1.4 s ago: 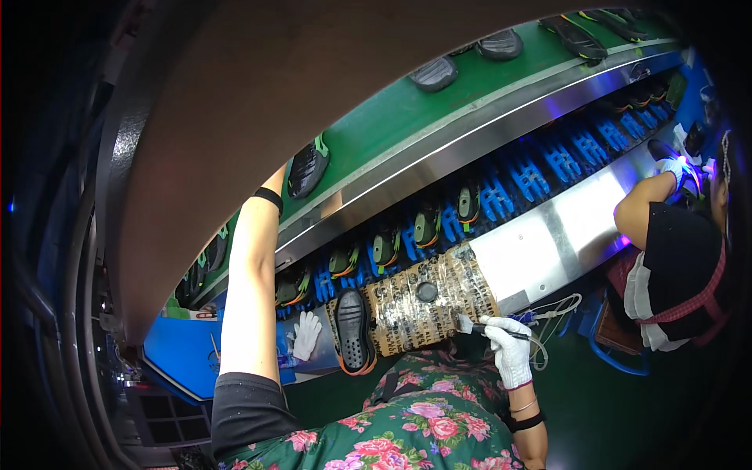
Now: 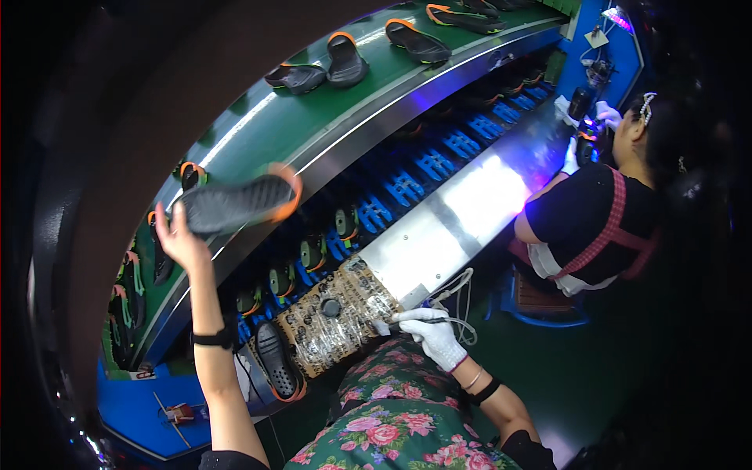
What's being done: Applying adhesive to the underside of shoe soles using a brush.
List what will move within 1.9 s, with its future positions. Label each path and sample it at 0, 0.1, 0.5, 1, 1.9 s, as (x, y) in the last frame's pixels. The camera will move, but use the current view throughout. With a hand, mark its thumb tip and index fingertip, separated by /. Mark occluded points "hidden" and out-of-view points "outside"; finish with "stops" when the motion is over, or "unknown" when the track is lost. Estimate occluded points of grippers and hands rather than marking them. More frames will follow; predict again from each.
black shoe sole with orange heel rim: (235, 203) (226, 260) (345, 360) (368, 342) (372, 334)
adhesive brush with black handle and hose: (402, 324) (401, 318) (384, 322) (370, 320) (344, 345)
left hand: (181, 207)/(165, 201) (173, 230)/(170, 225) (318, 304)/(319, 297) (326, 323)/(381, 328) (323, 350)/(347, 319)
right hand: (404, 324)/(401, 318) (406, 320)/(401, 314) (394, 325)/(390, 313) (377, 329)/(369, 316) (376, 375)/(360, 365)

